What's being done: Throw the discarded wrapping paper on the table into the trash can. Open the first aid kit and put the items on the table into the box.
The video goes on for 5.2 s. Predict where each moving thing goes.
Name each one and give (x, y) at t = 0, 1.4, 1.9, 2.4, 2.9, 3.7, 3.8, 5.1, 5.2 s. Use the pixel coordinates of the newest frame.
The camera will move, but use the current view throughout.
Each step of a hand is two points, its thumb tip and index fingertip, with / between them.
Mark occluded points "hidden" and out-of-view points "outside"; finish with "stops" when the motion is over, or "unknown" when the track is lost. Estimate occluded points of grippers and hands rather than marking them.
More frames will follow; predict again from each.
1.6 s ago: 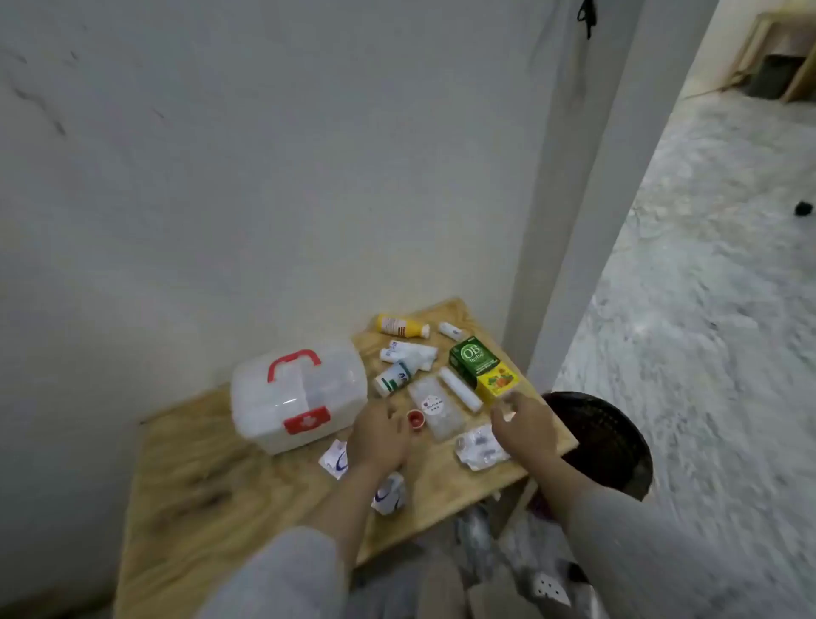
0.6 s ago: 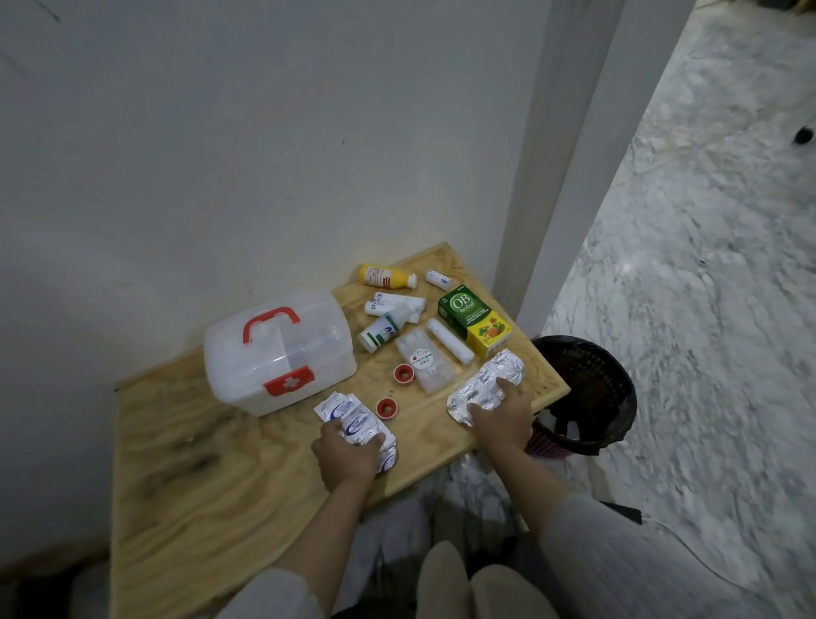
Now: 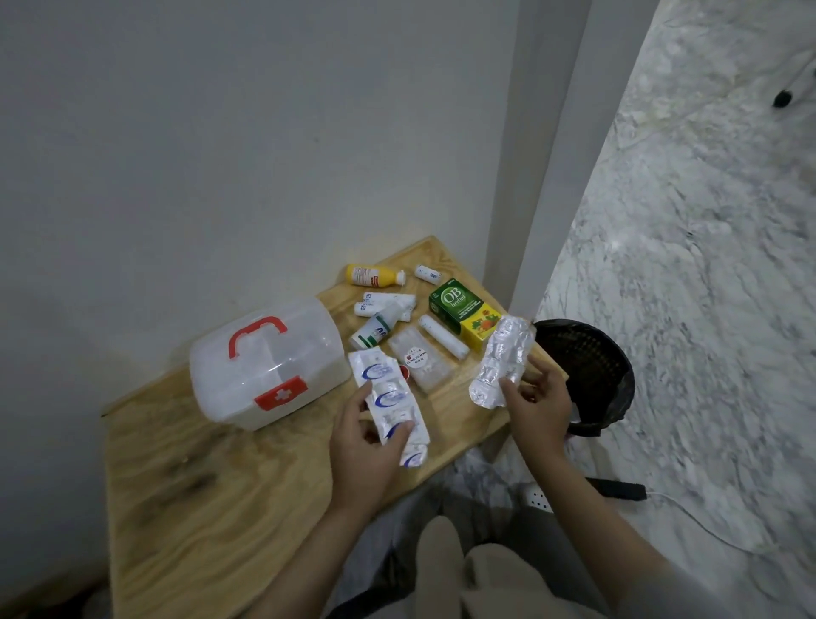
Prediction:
silver foil wrapper: (502, 361) (578, 322) hidden hidden hidden hidden hidden hidden hidden
clear first aid kit lid with red handle: (265, 355) (265, 355) (265, 355) (265, 355) (262, 356) (232, 332) (228, 319) (230, 329) (230, 329)
left hand: (408, 425)/(376, 388) (491, 316)/(482, 294) (272, 401)/(236, 381) (271, 399)/(201, 389) (272, 400)/(197, 391) (275, 384)/(169, 402) (274, 384)/(171, 400) (263, 375)/(219, 365) (262, 376)/(220, 366)
right hand: (503, 379)/(525, 357) (546, 339)/(546, 324) (340, 376)/(329, 352) (304, 393)/(284, 361) (302, 383)/(287, 356) (251, 303)/(260, 291) (242, 276)/(261, 270) (460, 338)/(467, 307) (466, 334)/(469, 306)

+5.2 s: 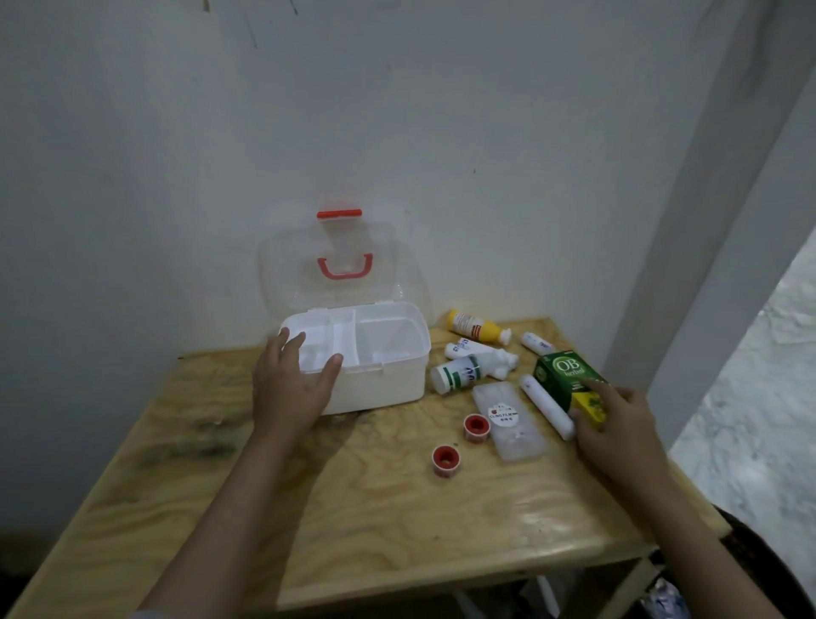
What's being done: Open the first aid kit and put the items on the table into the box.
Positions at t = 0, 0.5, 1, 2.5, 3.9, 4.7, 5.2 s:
green and yellow medicine box: (573, 384) (472, 307) (373, 338) (367, 348) stops
clear plastic case with round sticker: (507, 420) (507, 420) (507, 420) (507, 420) (420, 307) (403, 332) (395, 344)
left hand: (335, 357)/(301, 333) (337, 359)/(301, 335) (338, 359)/(307, 333) (361, 368)/(333, 341) (338, 358)/(305, 333) stops
right hand: (575, 411)/(586, 379) (494, 316)/(494, 295) (382, 340)/(371, 320) (455, 322)/(450, 306) (436, 324)/(441, 299) (375, 348)/(368, 324) (389, 321)/(382, 292)

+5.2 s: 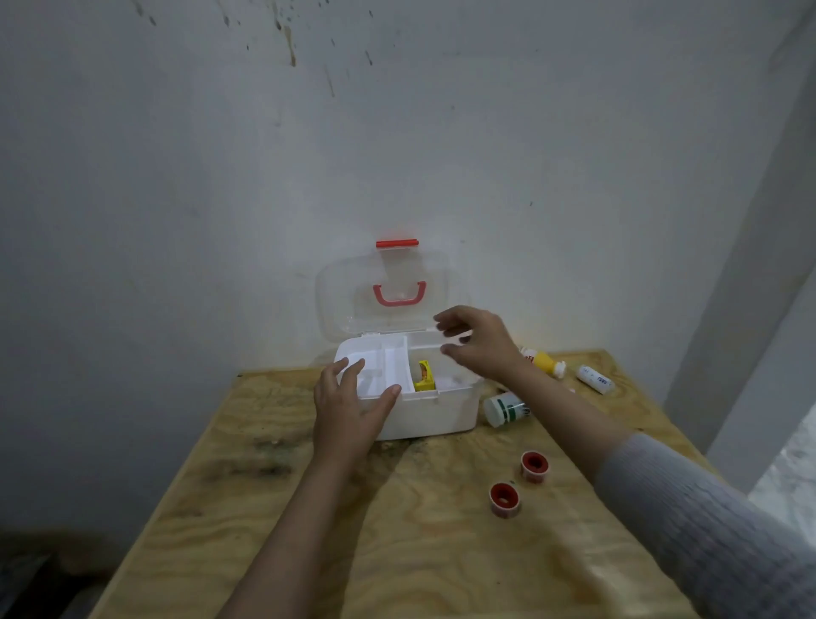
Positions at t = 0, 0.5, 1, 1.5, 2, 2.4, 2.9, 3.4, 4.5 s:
white bottle with green label: (506, 408) (522, 404) (524, 393) (476, 351) (422, 372) stops
pair of wrapped gauze rolls: (557, 394) (557, 394) (557, 394) (557, 394) (557, 394) (557, 394) (538, 390) (488, 317) (450, 352)
right hand: (444, 350)/(437, 320) (565, 402)/(550, 375) (557, 389)/(549, 372) (497, 334)/(495, 313) (429, 369)/(419, 353) (546, 375)/(548, 363) (543, 402)/(544, 392) (507, 327)/(495, 314) (465, 341)/(457, 338)

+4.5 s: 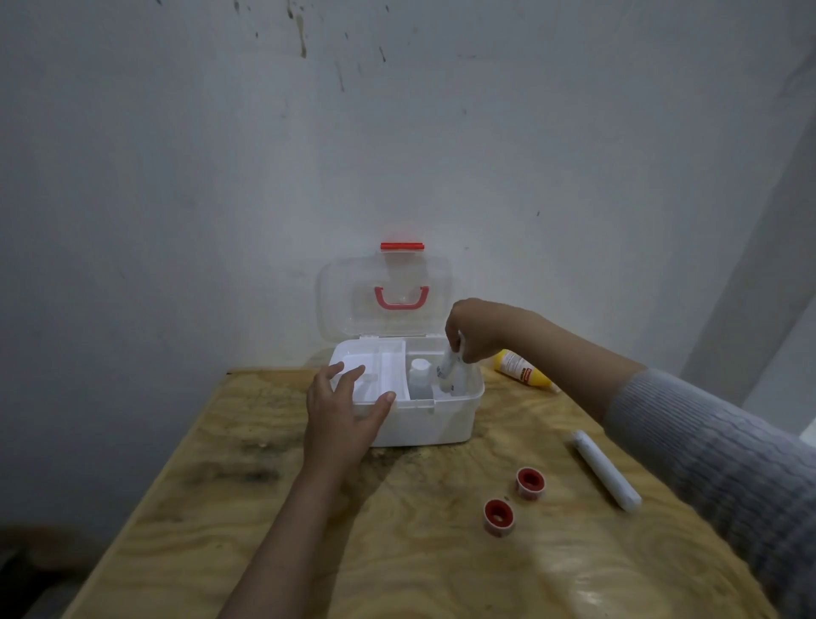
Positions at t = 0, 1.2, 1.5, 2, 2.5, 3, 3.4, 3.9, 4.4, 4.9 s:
long white gauze roll: (606, 470) (606, 470) (606, 466) (510, 369) (393, 368) stops
yellow bottle with white cap: (523, 370) (523, 370) (523, 370) (523, 370) (523, 370) (523, 370) (526, 369) (524, 366) (485, 357) (458, 379)
left hand: (388, 392)/(360, 365) (387, 392)/(362, 367) (387, 392)/(362, 367) (385, 390)/(350, 353) (361, 391)/(336, 353) (362, 385)/(339, 349) (371, 383)/(351, 349) (371, 383)/(353, 348) stops
right hand: (465, 350)/(457, 347) (561, 429)/(561, 409) (616, 500)/(622, 482) (519, 410)/(529, 390) (389, 378)/(399, 371) (426, 374)/(428, 373) (552, 378)/(555, 364) (553, 373)/(551, 363) (516, 342)/(515, 326) (461, 361)/(456, 351)

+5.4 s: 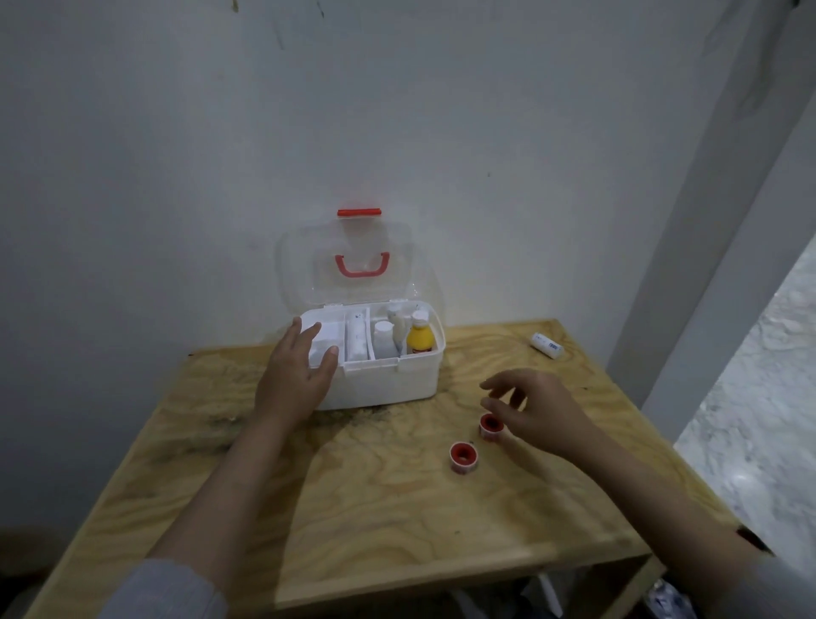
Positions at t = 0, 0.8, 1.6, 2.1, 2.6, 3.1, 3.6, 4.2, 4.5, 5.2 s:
pair of red tape rolls: (478, 442) (460, 444) (363, 309) (321, 303) (320, 329) stops
small white gauze roll: (547, 346) (547, 346) (547, 346) (547, 346) (547, 346) (547, 346) (547, 346) (545, 344) (534, 335) (320, 346)
left hand: (334, 345)/(318, 321) (333, 346)/(318, 322) (336, 345)/(317, 318) (340, 346)/(302, 312) (344, 347)/(301, 312) (343, 345)/(301, 312) (343, 347)/(299, 315) (341, 348)/(302, 319) (339, 349)/(301, 320) (339, 355)/(312, 321)
right hand: (482, 402)/(480, 388) (457, 468)/(455, 455) (360, 328)/(369, 321) (314, 320)/(322, 313) (319, 332)/(325, 327) (325, 328)/(322, 324) (396, 297)/(385, 295) (548, 350)/(550, 346) (536, 342)/(539, 339) (335, 335)/(324, 330)

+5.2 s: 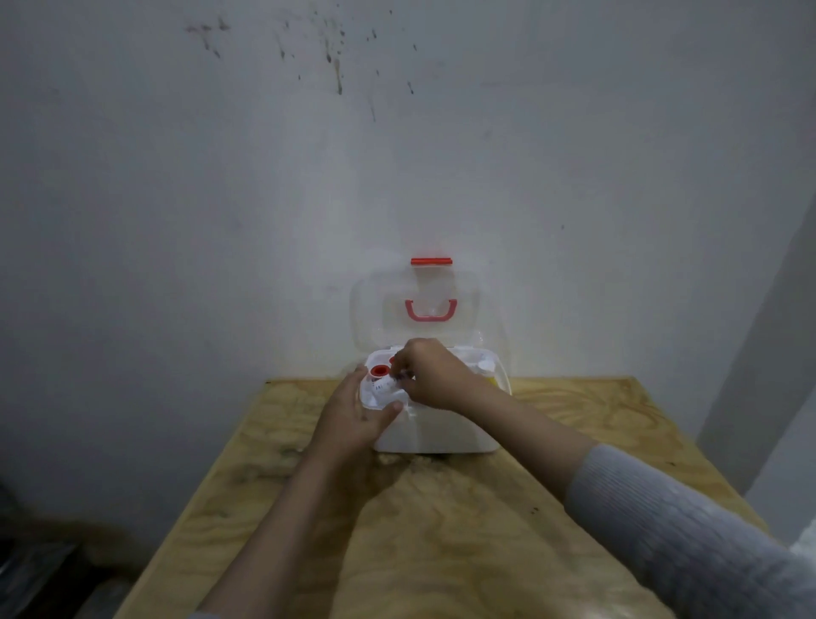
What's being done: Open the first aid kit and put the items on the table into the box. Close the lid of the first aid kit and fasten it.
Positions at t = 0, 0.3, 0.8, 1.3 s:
clear first aid kit lid with red handle: (428, 306) (428, 306) (427, 307) (424, 336)
left hand: (403, 399)/(380, 363) (401, 404)/(377, 367) (406, 404)/(373, 366) (411, 403)/(339, 340)
right hand: (400, 379)/(391, 373) (402, 370)/(394, 356) (448, 296)/(459, 257) (440, 343)/(456, 328)

